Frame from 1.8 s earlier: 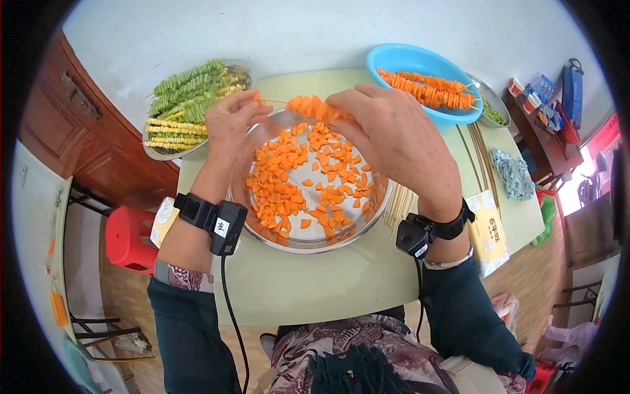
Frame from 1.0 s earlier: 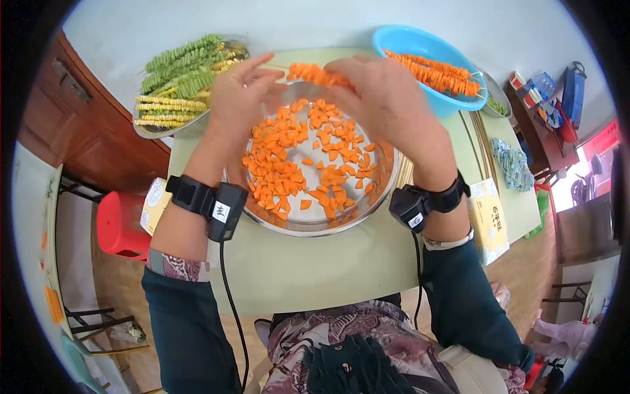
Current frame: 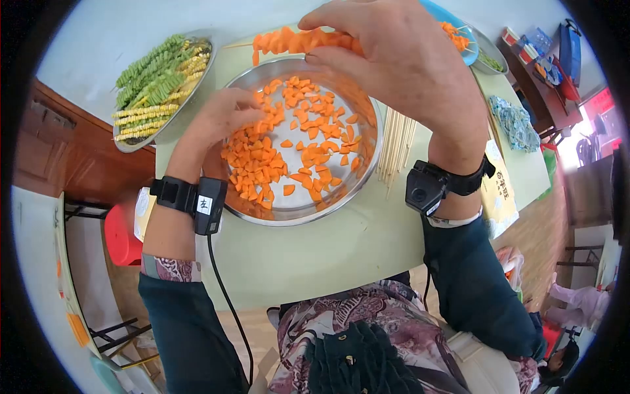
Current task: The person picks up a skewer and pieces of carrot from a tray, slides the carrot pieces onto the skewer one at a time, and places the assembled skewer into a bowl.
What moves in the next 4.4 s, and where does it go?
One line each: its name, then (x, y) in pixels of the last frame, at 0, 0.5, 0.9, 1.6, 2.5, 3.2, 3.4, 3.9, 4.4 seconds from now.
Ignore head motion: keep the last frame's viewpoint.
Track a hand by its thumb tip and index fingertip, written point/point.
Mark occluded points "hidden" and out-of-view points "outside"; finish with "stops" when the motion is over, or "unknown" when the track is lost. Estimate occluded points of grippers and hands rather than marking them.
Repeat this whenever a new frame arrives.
bamboo skewer with carrot slices: (317, 40) (313, 38) (306, 46) (296, 50) (282, 59) (279, 65) (278, 64) (262, 71) (253, 83)
carrot piece: hidden hidden hidden (219, 57) (209, 55) (207, 57) stops
left hand: (256, 122)/(253, 118) (249, 136)/(262, 125) (261, 136)/(263, 116) (217, 62)/(219, 48) (209, 59)/(205, 46) (205, 62)/(203, 51) (206, 62)/(203, 52) (203, 62)/(199, 54) (201, 64)/(200, 57)
right hand: (312, 45)/(336, 35) (347, 84)/(357, 67) (354, 95)/(364, 77) (338, 69)/(325, 35) (310, 78)/(312, 55) (311, 87)/(290, 52) (312, 87)/(292, 52) (299, 93)/(286, 68) (290, 114)/(286, 91)

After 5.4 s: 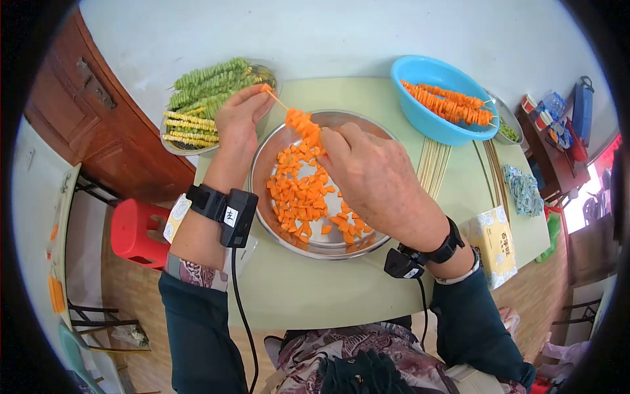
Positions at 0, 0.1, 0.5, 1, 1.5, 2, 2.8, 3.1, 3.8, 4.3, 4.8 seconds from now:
bamboo skewer with carrot slices: (312, 135) (311, 134) (320, 120) (353, 107) (457, 108) hidden hidden hidden (373, 97) (377, 95) (380, 99)
carrot piece: (266, 89) (267, 89) (293, 100) hidden hidden hidden hidden hidden hidden hidden hidden
left hand: (263, 92)/(262, 86) (267, 93)/(265, 87) (291, 103)/(291, 97) (299, 105)/(298, 94) (315, 178)/(324, 158) (334, 173)/(352, 148) (341, 191)/(359, 183) (306, 180)/(314, 176) (326, 186)/(340, 184) (335, 187)/(334, 180) (330, 185)/(332, 183)
right hand: (345, 166)/(342, 154) (344, 164)/(341, 153) (349, 151)/(345, 136) (360, 117)/(365, 104) (421, 88)/(427, 67) (439, 85)/(441, 71) (418, 94)/(417, 81) (400, 93)/(402, 82) (393, 98)/(406, 96) (389, 106)/(408, 113) (379, 110)/(402, 117)

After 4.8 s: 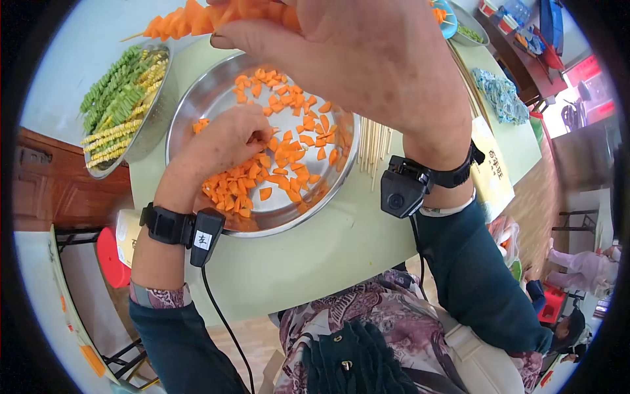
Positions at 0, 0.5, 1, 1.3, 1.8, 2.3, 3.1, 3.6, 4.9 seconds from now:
bamboo skewer with carrot slices: (228, 14) outside outside outside (236, 16) (241, 56) outside outside (235, 25)
carrot piece: hidden hidden hidden hidden (200, 63) (178, 55) (191, 59) (199, 68) (144, 54)
left hand: (260, 141)/(262, 138) (264, 150)/(262, 141) (254, 154)/(249, 144) (226, 104)/(224, 101) (194, 68)/(199, 65) (172, 63)/(178, 58) (180, 65)/(187, 59) (189, 72)/(195, 66) (143, 60)/(147, 54)
right hand: (234, 31)/(281, 25) outside outside outside (231, 28)/(233, 41) (255, 75)/(249, 37) outside outside (242, 35)/(252, 16)

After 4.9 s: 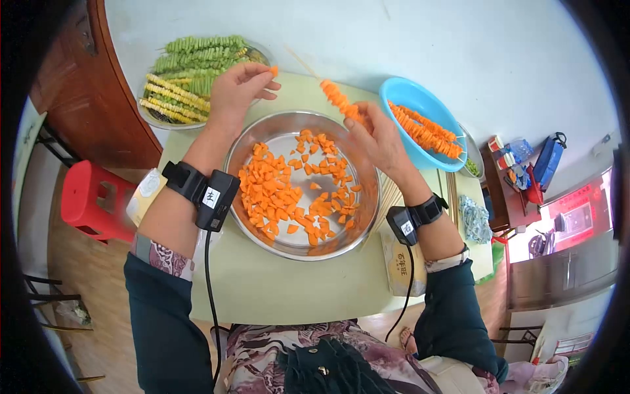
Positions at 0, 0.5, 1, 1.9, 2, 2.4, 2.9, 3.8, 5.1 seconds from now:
bamboo skewer with carrot slices: (345, 106) (322, 123) (321, 126) (321, 126) (322, 127) (318, 129) (317, 133) (318, 131) (327, 119)
carrot piece: (274, 71) (264, 67) (265, 69) (265, 70) (264, 70) (264, 70) (266, 70) (271, 73) (312, 95)
left hand: (272, 76)/(274, 72) (260, 69)/(262, 63) (260, 72)/(263, 67) (262, 72)/(264, 68) (262, 72)/(264, 68) (261, 73)/(262, 69) (261, 75)/(262, 71) (265, 77)/(266, 72) (291, 134)/(295, 126)
right hand: (349, 119)/(356, 105) (331, 141)/(325, 116) (328, 145)/(324, 117) (328, 146)/(326, 119) (328, 146)/(325, 118) (324, 148)/(322, 120) (321, 149)/(318, 123) (321, 148)/(318, 124) (325, 134)/(329, 112)

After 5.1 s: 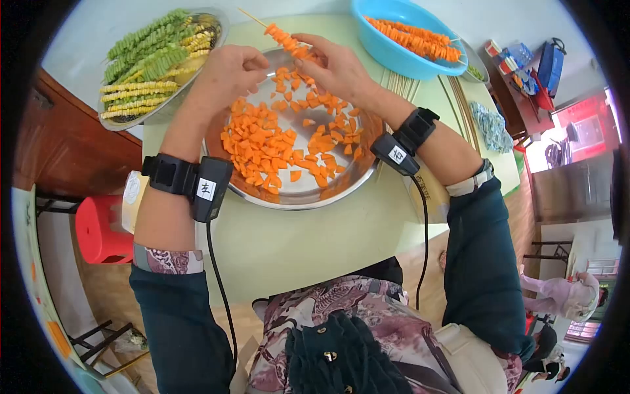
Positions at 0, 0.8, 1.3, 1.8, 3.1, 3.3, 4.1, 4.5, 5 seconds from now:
bamboo skewer with carrot slices: (295, 48) (298, 42) (296, 43) (295, 45) (286, 61) (286, 62) (286, 65) (292, 52) (304, 34)
carrot piece: hidden hidden hidden (265, 68) (209, 27) (210, 27) (219, 28) (262, 38) hidden
left hand: (261, 76)/(263, 68) (271, 121)/(275, 114) (263, 118)/(272, 111) (262, 75)/(261, 68) (208, 30)/(206, 24) (208, 31)/(208, 24) (215, 35)/(218, 26) (250, 44)/(255, 37) (269, 71)/(271, 64)
right hand: (298, 64)/(296, 41) (301, 59)/(298, 34) (299, 61)/(296, 37) (300, 62)/(294, 39) (293, 80)/(286, 52) (293, 80)/(286, 53) (292, 83)/(285, 58) (296, 66)/(289, 51) (307, 49)/(302, 29)

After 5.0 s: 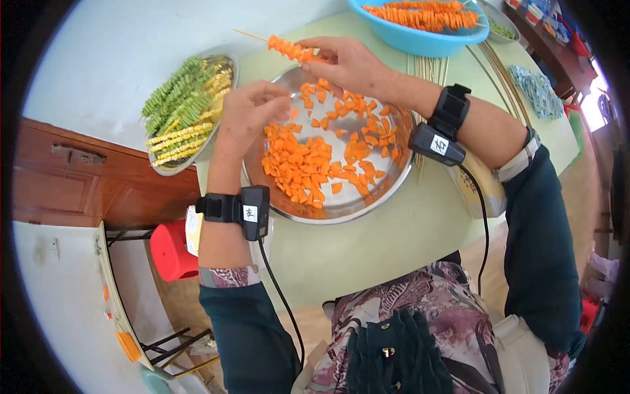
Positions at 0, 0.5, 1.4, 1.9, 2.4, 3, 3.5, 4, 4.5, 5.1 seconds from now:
bamboo skewer with carrot slices: (299, 53) (293, 67) (293, 67) (295, 70) (294, 72) (293, 87) stops
carrot piece: hidden hidden hidden hidden (260, 82) (212, 77) stops
left hand: (282, 98)/(283, 90) (299, 170)/(308, 129) (278, 99)/(280, 98) (301, 122)/(306, 107) (257, 83)/(257, 78) (205, 82)/(205, 76) (212, 79)/(210, 75) (214, 78)/(212, 73) (210, 79)/(206, 76) (214, 77)/(212, 72)
right hand: (306, 68)/(298, 48) (301, 82)/(291, 60) (301, 81)/(292, 59) (301, 83)/(291, 59) (304, 86)/(292, 64) (303, 102)/(291, 78) (304, 101)/(291, 77) (303, 101)/(292, 78) (301, 100)/(288, 73) (303, 99)/(293, 76)

